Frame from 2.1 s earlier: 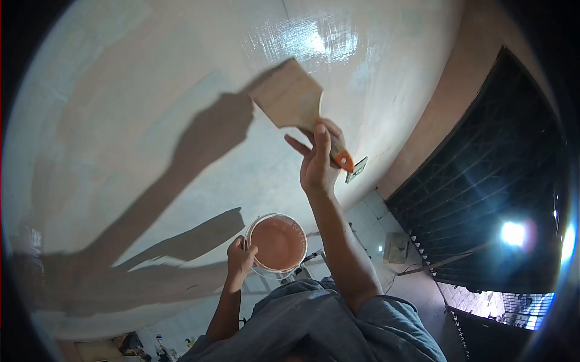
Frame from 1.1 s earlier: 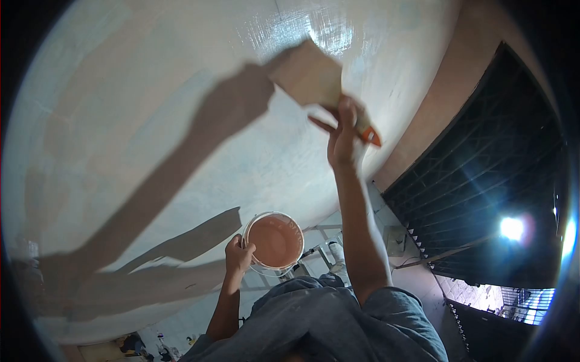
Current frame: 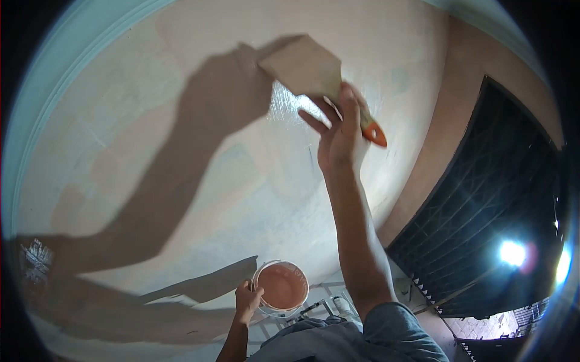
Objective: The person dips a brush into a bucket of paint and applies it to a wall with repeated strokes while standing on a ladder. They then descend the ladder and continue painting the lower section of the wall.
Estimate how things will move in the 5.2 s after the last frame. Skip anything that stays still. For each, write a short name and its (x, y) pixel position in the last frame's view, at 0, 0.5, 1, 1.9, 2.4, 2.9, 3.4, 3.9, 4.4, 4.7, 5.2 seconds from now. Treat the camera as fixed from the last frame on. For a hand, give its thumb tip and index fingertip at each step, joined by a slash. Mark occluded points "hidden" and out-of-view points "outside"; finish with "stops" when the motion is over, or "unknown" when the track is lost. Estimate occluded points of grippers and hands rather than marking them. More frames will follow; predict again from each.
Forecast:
wide paintbrush with orange handle tip: (320, 81) (335, 193) (333, 223) (332, 225) (358, 109) (338, 225) (340, 229) (296, 283) (283, 287) (284, 286) (293, 289)
right hand: (350, 92)/(340, 84) (351, 203)/(348, 198) (341, 227)/(341, 223) (337, 229)/(337, 226) (383, 122)/(374, 114) (349, 229)/(347, 226) (353, 235)/(353, 228) (301, 285)/(301, 281) (279, 284)/(283, 282) (280, 283)/(286, 287) (297, 286)/(298, 283)

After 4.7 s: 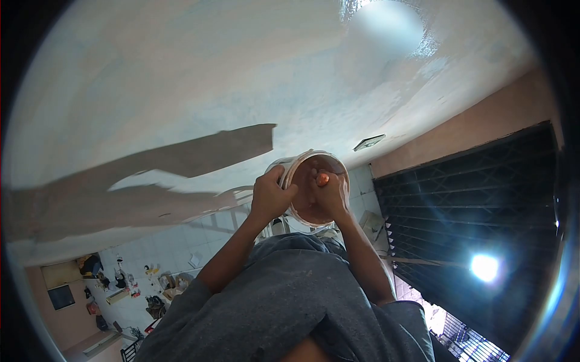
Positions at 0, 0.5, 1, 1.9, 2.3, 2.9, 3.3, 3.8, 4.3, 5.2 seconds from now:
wide paintbrush with orange handle tip: (317, 181) (341, 192) (403, 147) (484, 65) (489, 24) (468, 93) (405, 134) hidden (497, 68) hidden
small white paint bucket: (314, 187) (310, 189) (318, 191) (323, 193) (321, 192) (325, 193) (325, 194) (329, 199) (326, 196) (324, 194)
left hand: (290, 185)/(285, 182) (284, 187)/(280, 182) (286, 187)/(278, 190) (292, 190)/(287, 190) (289, 189)/(280, 193) (297, 191)/(288, 193) (294, 189)/(284, 193) (298, 198)/(293, 195) (295, 194)/(287, 196) (293, 193)/(285, 195)
right hand: (315, 175)/(319, 183) (350, 191)/(349, 187) (437, 167)/(426, 152) (506, 104)/(493, 88) (514, 63)/(500, 48) (485, 126)/(475, 110) (417, 149)/(412, 143) unknown

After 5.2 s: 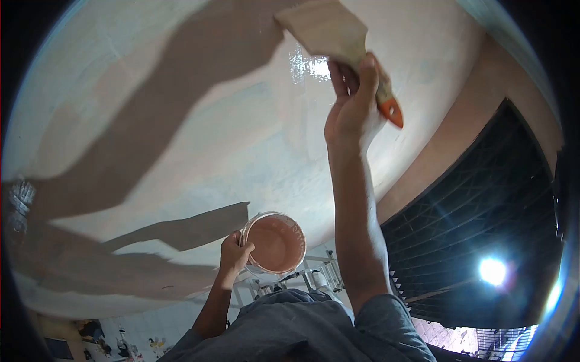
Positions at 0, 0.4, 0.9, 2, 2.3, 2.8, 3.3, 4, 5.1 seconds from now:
wide paintbrush with orange handle tip: (342, 49) (331, 183) (354, 120) (352, 135) (339, 197) (405, 46) (366, 64) (343, 167) (330, 188)
right hand: (371, 63)/(366, 58) (344, 192)/(344, 189) (372, 139)/(369, 133) (368, 148)/(363, 143) (348, 203)/(346, 202) (432, 69)/(422, 62) (389, 80)/(383, 76) (350, 171)/(348, 167) (338, 190)/(337, 188)

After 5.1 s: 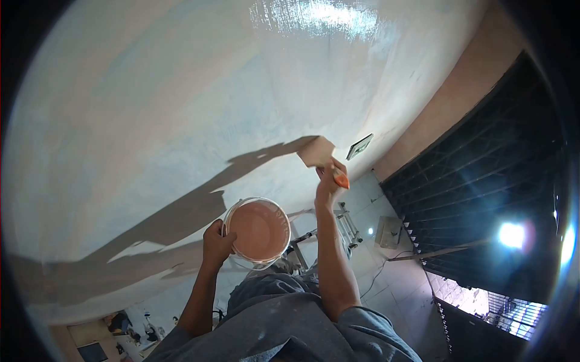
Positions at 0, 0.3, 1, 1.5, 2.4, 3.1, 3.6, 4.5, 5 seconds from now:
wide paintbrush with orange handle tip: (323, 158) (331, 91) (326, 162) (343, 102) (365, 80) (343, 163) (349, 135) (350, 154) (387, 122)
small white paint bucket: (257, 231) (257, 232) (258, 231) (259, 230) (267, 229) (265, 226) (268, 230) (273, 226) (282, 229)
left hand: (233, 233)/(225, 237) (232, 234)/(224, 237) (234, 233)/(227, 236) (232, 235)/(229, 234) (244, 230)/(238, 232) (239, 229)/(236, 229) (244, 231)/(238, 232) (247, 228)/(240, 229) (257, 230)/(249, 232)
right hand: (332, 161)/(332, 158) (364, 105)/(361, 98) (334, 166)/(334, 163) (364, 118)/(361, 111) (392, 98)/(384, 89) (353, 169)/(351, 166) (358, 135)/(357, 133) (357, 156)/(356, 154) (405, 140)/(401, 132)

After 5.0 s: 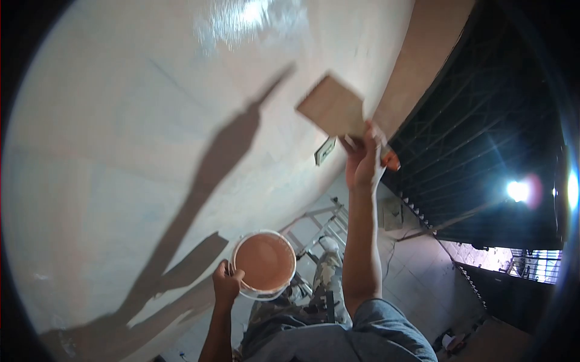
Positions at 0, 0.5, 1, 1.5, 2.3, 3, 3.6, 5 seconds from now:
wide paintbrush with orange handle tip: (344, 118) (336, 53) (331, 121) (338, 4) (331, 51) (335, 119) (377, 156) (383, 219)
small white paint bucket: (265, 263) (263, 262) (262, 259) (262, 259) (262, 258) (264, 256) (260, 257) (276, 262)
left hand: (239, 272)/(232, 276) (236, 270)/(230, 273) (235, 267)/(227, 271) (235, 266)/(229, 269) (235, 265)/(228, 269) (238, 265)/(231, 268) (235, 265)/(229, 269) (249, 263)/(240, 271)
right hand: (373, 133)/(365, 124) (367, 69)/(360, 64) (342, 121)/(340, 120) (379, 14)/(365, 14) (360, 63)/(353, 60) (352, 121)/(349, 119) (393, 160)/(390, 155) (407, 225)/(405, 214)

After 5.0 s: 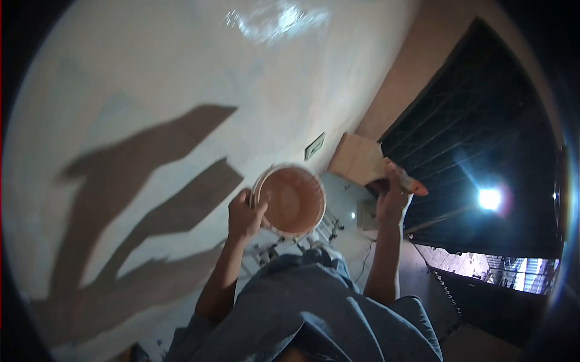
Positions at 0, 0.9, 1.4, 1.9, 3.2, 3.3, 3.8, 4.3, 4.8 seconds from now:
wide paintbrush with orange handle tip: (372, 167) (294, 192) (304, 193) (329, 189) (404, 33) (408, 30) outside (419, 16) outside
right hand: (390, 170)/(388, 165) (289, 192)/(296, 195) (303, 188)/(307, 189) (343, 184)/(340, 181) (418, 36)/(411, 35) (421, 31)/(416, 32) outside (430, 14)/(430, 20) outside

